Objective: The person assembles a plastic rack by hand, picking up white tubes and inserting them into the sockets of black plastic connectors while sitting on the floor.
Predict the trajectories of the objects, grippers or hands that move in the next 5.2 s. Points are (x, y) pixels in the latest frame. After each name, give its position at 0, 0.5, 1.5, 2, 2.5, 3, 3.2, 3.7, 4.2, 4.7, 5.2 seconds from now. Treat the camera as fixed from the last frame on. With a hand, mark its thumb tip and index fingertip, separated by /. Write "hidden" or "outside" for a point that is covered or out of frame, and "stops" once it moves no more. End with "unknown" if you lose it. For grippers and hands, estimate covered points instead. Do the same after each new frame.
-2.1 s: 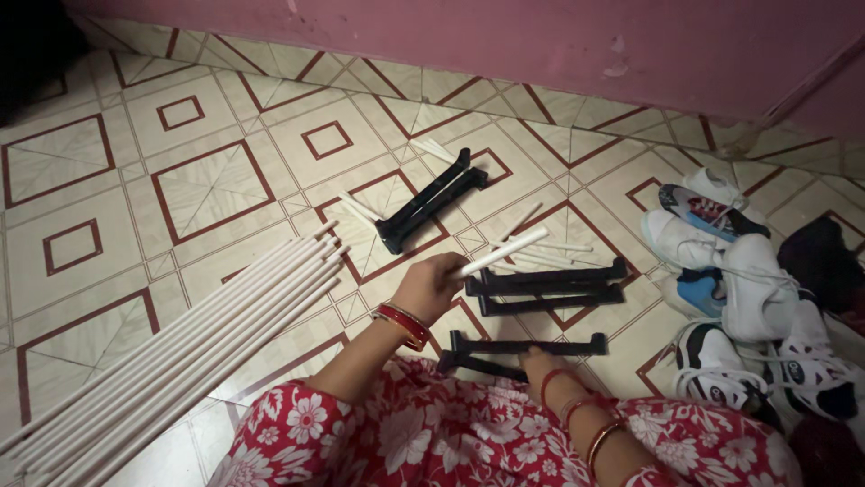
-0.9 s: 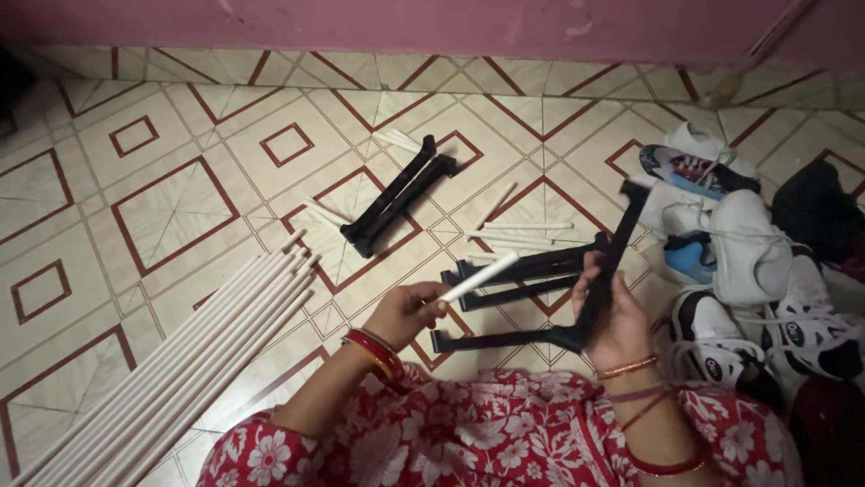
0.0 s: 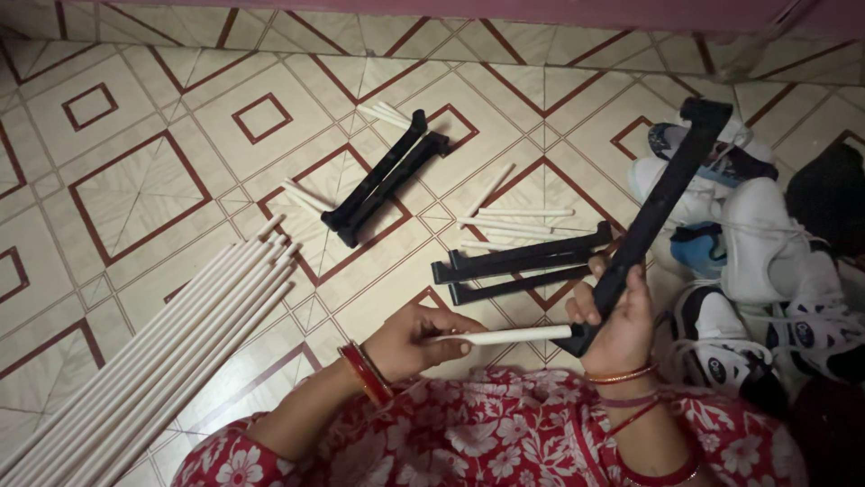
black plastic connector bar: (653, 216) (621, 217) (604, 225) (616, 225) (617, 229) (578, 232) (574, 233) (578, 230) (581, 228) (571, 233) (560, 233)
short white tube: (503, 335) (496, 341) (491, 340) (487, 331) (483, 337) (484, 349) (484, 349) (483, 346) (486, 348) (484, 352) (481, 362)
left hand: (464, 351)/(483, 335) (466, 357)/(481, 338) (459, 353)/(478, 332) (460, 345)/(475, 325) (449, 353)/(467, 332) (456, 349)/(468, 344) (455, 350)/(468, 343) (455, 350)/(468, 341) (455, 351)/(468, 343) (459, 358)/(472, 345) (467, 369)/(482, 367)
right hand: (639, 270)/(619, 260) (606, 273)/(596, 239) (599, 274)/(593, 239) (590, 275)/(616, 230) (592, 270)/(595, 241) (566, 281)/(563, 252) (565, 283)/(561, 251) (570, 279)/(562, 253) (578, 279)/(568, 257) (569, 284)/(556, 260) (559, 285)/(551, 253)

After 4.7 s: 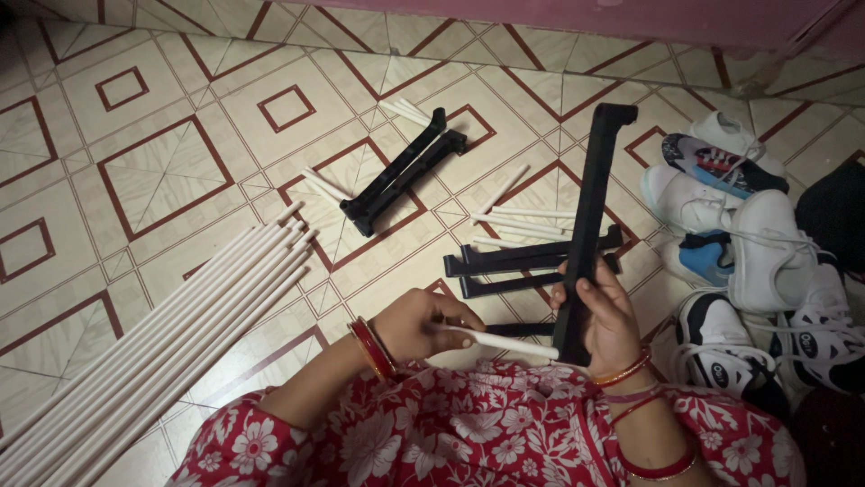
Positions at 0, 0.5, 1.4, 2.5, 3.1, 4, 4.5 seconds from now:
black plastic connector bar: (588, 230) (577, 229) (576, 227) (568, 233) (546, 245) (537, 251) (538, 258)
short white tube: (495, 341) (490, 351) (489, 351) (498, 351) (492, 365) (495, 369) (504, 371)
left hand: (470, 345)/(483, 333) (476, 357)/(490, 357) (470, 359)/(491, 354) (472, 365)/(513, 336) (491, 376)/(495, 369) (499, 383)/(521, 361) (479, 406)/(510, 367)
right hand: (583, 279)/(571, 256) (572, 281)/(566, 249) (568, 281)/(562, 250) (564, 284)/(555, 258) (541, 296)/(537, 261) (530, 298)/(534, 261) (529, 295)/(529, 262)

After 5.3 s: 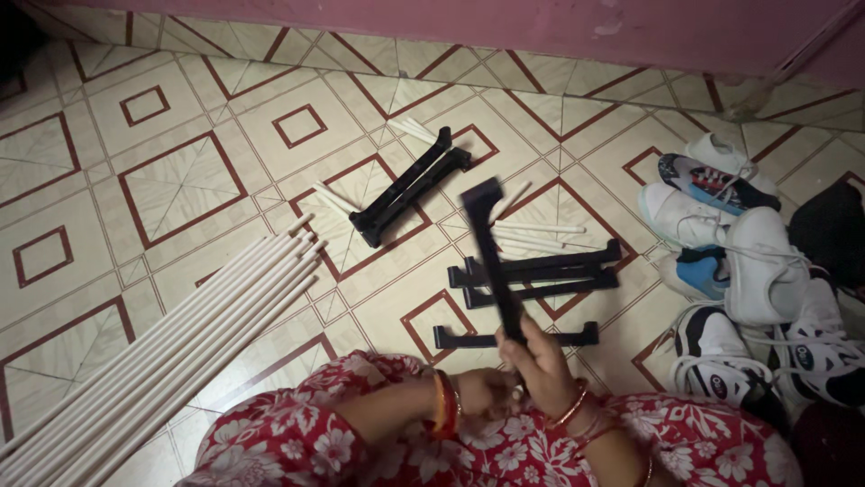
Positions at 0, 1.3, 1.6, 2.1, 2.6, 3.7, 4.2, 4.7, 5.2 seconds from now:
black plastic connector bar: (501, 288) (532, 278) (521, 279) (514, 282) (502, 274) (543, 259) (543, 281) (540, 293) (540, 294)
short white tube: hidden (465, 412) (466, 411) (497, 387) (471, 426) (467, 341) (475, 341) stops
black plastic connector bar: (403, 179) (403, 179) (403, 179) (403, 179) (403, 179) (403, 179) (400, 183) (432, 167) (594, 277)
short white tube: (335, 198) (335, 198) (335, 198) (335, 198) (335, 198) (335, 198) (335, 198) (355, 149) (507, 200)
short white tube: (420, 129) (420, 129) (420, 129) (420, 129) (420, 129) (420, 129) (420, 129) (469, 101) (764, 236)
left hand: (519, 408)/(527, 410) (498, 408)/(521, 398) (509, 411)/(532, 423) (518, 391)/(529, 391) (526, 410)/(536, 414) (425, 262)/(429, 250) (370, 236)/(358, 219) (387, 210)/(378, 199) (473, 267)/(483, 261)
right hand: (505, 340)/(496, 314) (531, 319)/(519, 301) (537, 319)/(523, 280) (524, 338)/(514, 291) (532, 349)/(514, 297) (533, 309)/(537, 274) (533, 313)/(536, 295) (520, 323)/(527, 310) (552, 301)/(546, 261)

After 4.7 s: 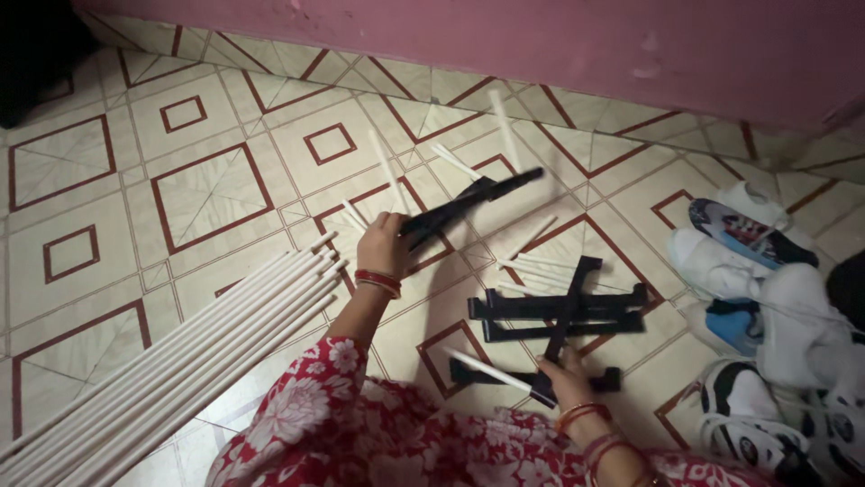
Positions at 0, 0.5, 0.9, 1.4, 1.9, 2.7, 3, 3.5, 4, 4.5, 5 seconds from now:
short white tube: (489, 371) (507, 387) stops
black plastic connector bar: (470, 200) (648, 343) (654, 369) (669, 389) (647, 392) (658, 400) (653, 384) (643, 376) (661, 392) (694, 385) (680, 333)
short white tube: (388, 172) (546, 242) (571, 275) (518, 348) (457, 261) (488, 284) (510, 264) (507, 253) (530, 250) (521, 260) (519, 291)
short white tube: (506, 131) (821, 305) (854, 370) outside outside outside outside outside outside (445, 236) (525, 299)
left hand: (414, 233)/(406, 222) (507, 308)/(518, 303) (494, 318)/(512, 296) (534, 330)/(540, 327) (483, 278)/(466, 252) (512, 311)/(498, 292) (513, 331)/(489, 288) (628, 483)/(630, 442) outside (472, 253)/(460, 233) (539, 330)/(539, 328)
right hand: (538, 356)/(544, 342) (580, 345)/(575, 301) (610, 337)/(606, 322) (585, 349)/(599, 333) (568, 359)/(589, 349) (563, 364)/(586, 357) (570, 352)/(591, 343) (569, 341)/(586, 332) (570, 342)/(586, 337) (590, 359)/(610, 346) (599, 337)/(596, 309)

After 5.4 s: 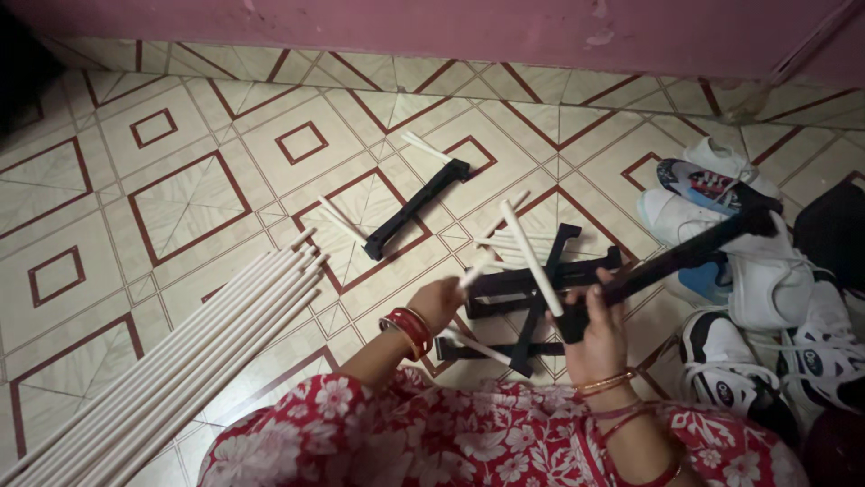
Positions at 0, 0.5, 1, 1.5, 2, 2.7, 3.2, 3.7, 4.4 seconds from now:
black plastic connector bar: (660, 268) (647, 252) (535, 248) (505, 262) (534, 275) (548, 249) (561, 254) (561, 248) (596, 238)
short white tube: (531, 257) (508, 275) (498, 366) (473, 393) (508, 374) (505, 361) (511, 356) (518, 354) (480, 317)
short white tube: (466, 281) (453, 328) stops
left hand: (467, 294)/(461, 292) (475, 299)/(475, 293) (504, 371)/(503, 369) (523, 381)/(518, 405) (511, 389)/(525, 372) (498, 381)/(525, 358) (512, 366)/(512, 357) (518, 363)/(523, 356) (532, 352)/(526, 332)
right hand: (595, 289)/(595, 271) (577, 292)/(582, 273) (527, 322)/(520, 305) (520, 330)/(508, 324) (533, 319)/(522, 318) (552, 300)/(533, 301) (570, 294)/(545, 301) (567, 293)/(545, 301) (586, 290)/(553, 288)

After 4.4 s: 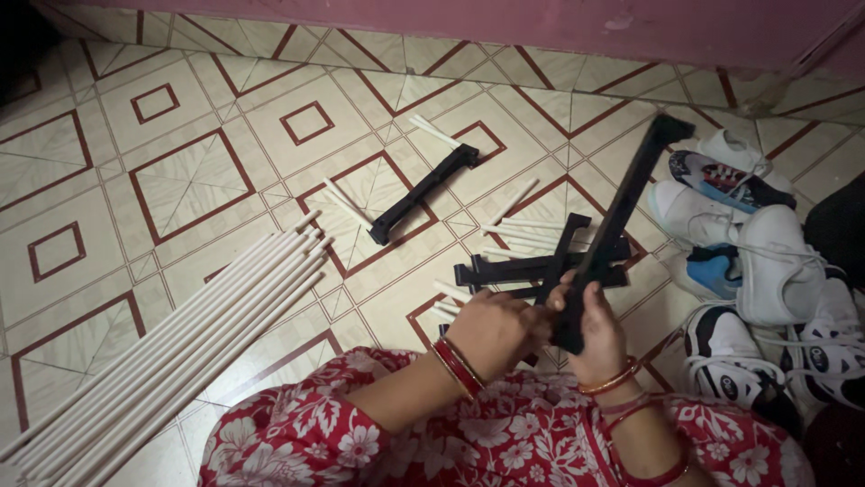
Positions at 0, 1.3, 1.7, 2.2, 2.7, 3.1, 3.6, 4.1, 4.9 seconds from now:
black plastic connector bar: (611, 230) (573, 251) (603, 240) (616, 241) (628, 236) (629, 236) (627, 234) (589, 242) (594, 245)
short white tube: (489, 307) (553, 115) (618, 77) (650, 84) (681, 73) (648, 86) (618, 97) (533, 128) (529, 140)
short white tube: (453, 307) hidden (463, 313) (472, 309) (508, 322) (515, 350) (518, 339) (503, 357) (521, 362)
left hand: (542, 344)/(536, 323) (479, 289)/(499, 264) (484, 322)/(495, 318) (486, 311)/(483, 312) (474, 329)/(495, 316) (497, 352)/(520, 343) (505, 346)/(520, 339) (485, 357)/(487, 355) (521, 378)/(527, 355)
right hand: (598, 283)/(564, 280) (579, 288)/(558, 260) (606, 275)/(586, 245) (617, 278)/(595, 241) (629, 275)/(605, 237) (619, 279)/(603, 242) (612, 277)/(591, 270) (577, 289)/(567, 263) (584, 287)/(573, 264)

